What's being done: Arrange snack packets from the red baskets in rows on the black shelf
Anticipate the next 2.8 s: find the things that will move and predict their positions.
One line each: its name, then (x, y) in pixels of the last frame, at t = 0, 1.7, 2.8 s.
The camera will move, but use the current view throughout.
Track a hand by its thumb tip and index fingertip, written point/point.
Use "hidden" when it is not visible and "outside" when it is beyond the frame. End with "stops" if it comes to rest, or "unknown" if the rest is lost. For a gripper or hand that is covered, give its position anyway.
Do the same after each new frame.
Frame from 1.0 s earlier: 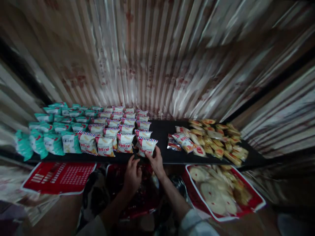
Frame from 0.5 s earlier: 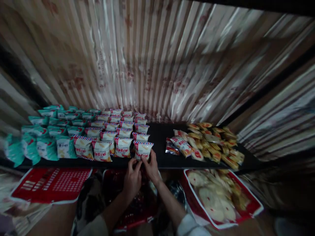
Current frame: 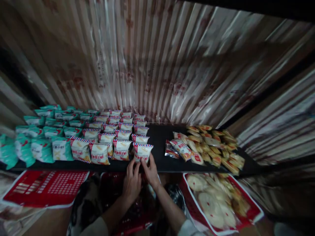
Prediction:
left hand: (138, 173)/(140, 163) (134, 175)/(139, 161) (132, 176)/(139, 163)
right hand: (143, 159)/(146, 150) (157, 147)/(147, 143) (153, 134)/(146, 133)

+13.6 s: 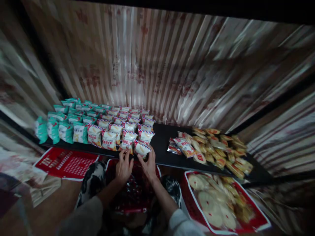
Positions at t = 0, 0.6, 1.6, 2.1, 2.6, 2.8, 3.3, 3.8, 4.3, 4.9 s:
left hand: (131, 158)/(129, 149) (142, 155)/(133, 143) (141, 153)/(133, 143) (141, 154)/(133, 144) (142, 152)/(134, 143) (142, 152)/(134, 143) (145, 151)/(134, 141) (146, 150)/(136, 139) (146, 152)/(135, 141) (144, 153)/(135, 142)
right hand: (139, 155)/(147, 146) (144, 158)/(146, 149) (155, 127)/(153, 127) (152, 122)/(149, 124) (157, 128)/(156, 126) (157, 139)/(155, 137) (149, 144)/(149, 139) (151, 145)/(150, 140) (153, 146)/(152, 142) (146, 151)/(148, 145)

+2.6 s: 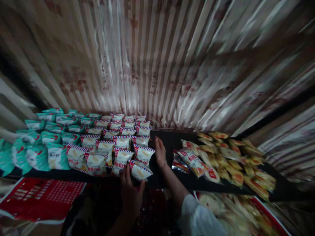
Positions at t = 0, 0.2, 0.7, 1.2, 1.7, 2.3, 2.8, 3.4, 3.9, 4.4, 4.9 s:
left hand: (140, 178)/(128, 165) (139, 178)/(128, 165) (143, 178)/(127, 164) (144, 175)/(130, 161) (145, 178)/(129, 164) (141, 181)/(128, 167) (139, 182)/(131, 168) (138, 187)/(132, 171) (137, 193)/(132, 177) (137, 194)/(138, 179) (136, 195)/(137, 179)
right hand: (156, 140)/(154, 137) (157, 157)/(155, 152) (147, 165)/(148, 157) (150, 165)/(149, 158) (152, 167)/(151, 160) (144, 178)/(147, 167) (142, 180)/(147, 168) (142, 180)/(145, 168) (151, 181)/(150, 171) (151, 175)/(147, 166) (150, 172)/(146, 163)

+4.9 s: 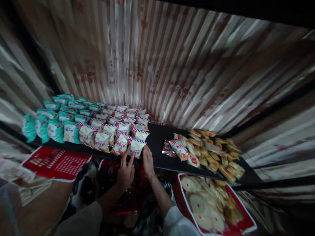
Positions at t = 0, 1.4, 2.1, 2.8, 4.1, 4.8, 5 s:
white snack packet with striped edges: (179, 149) (179, 149) (179, 149) (179, 149) (184, 145) (122, 164) (120, 163)
left hand: (132, 164)/(135, 153) (118, 188)/(123, 184) (127, 177)/(127, 176) (117, 188)/(118, 190) (130, 193)/(130, 195) (116, 177)/(115, 163) (110, 172)/(112, 161)
right hand: (145, 150)/(142, 145) (129, 187)/(127, 186) (126, 187)/(122, 180) (122, 195)/(118, 193) (181, 151)/(195, 146) (115, 180)/(126, 165) (111, 180)/(123, 165)

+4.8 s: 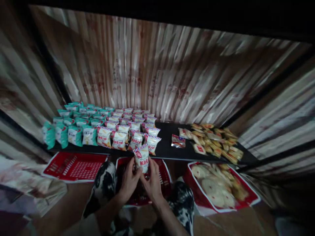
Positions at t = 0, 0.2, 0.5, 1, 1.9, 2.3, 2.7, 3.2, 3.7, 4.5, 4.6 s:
white snack packet with striped edges: (142, 158) (139, 158) (139, 153) (138, 147) (136, 149) (137, 150) (139, 151) (138, 148) (141, 147) (138, 144) (138, 144)
white snack packet with striped edges: (136, 140) (136, 140) (136, 140) (136, 140) (136, 140) (135, 138) (134, 135) (134, 131) stops
left hand: (141, 168)/(136, 158) (134, 165)/(132, 156) (131, 160)/(131, 153) (131, 157)/(130, 148) (135, 154)/(128, 146) (135, 154)/(129, 147) (136, 154)/(130, 147) (136, 151)/(130, 144) (136, 151)/(132, 142) (135, 148)/(128, 141) (134, 148)/(128, 141)
right hand: (142, 170)/(148, 157) (138, 171)/(144, 158) (136, 164)/(145, 154) (135, 157)/(143, 148) (142, 140)/(139, 133) unknown

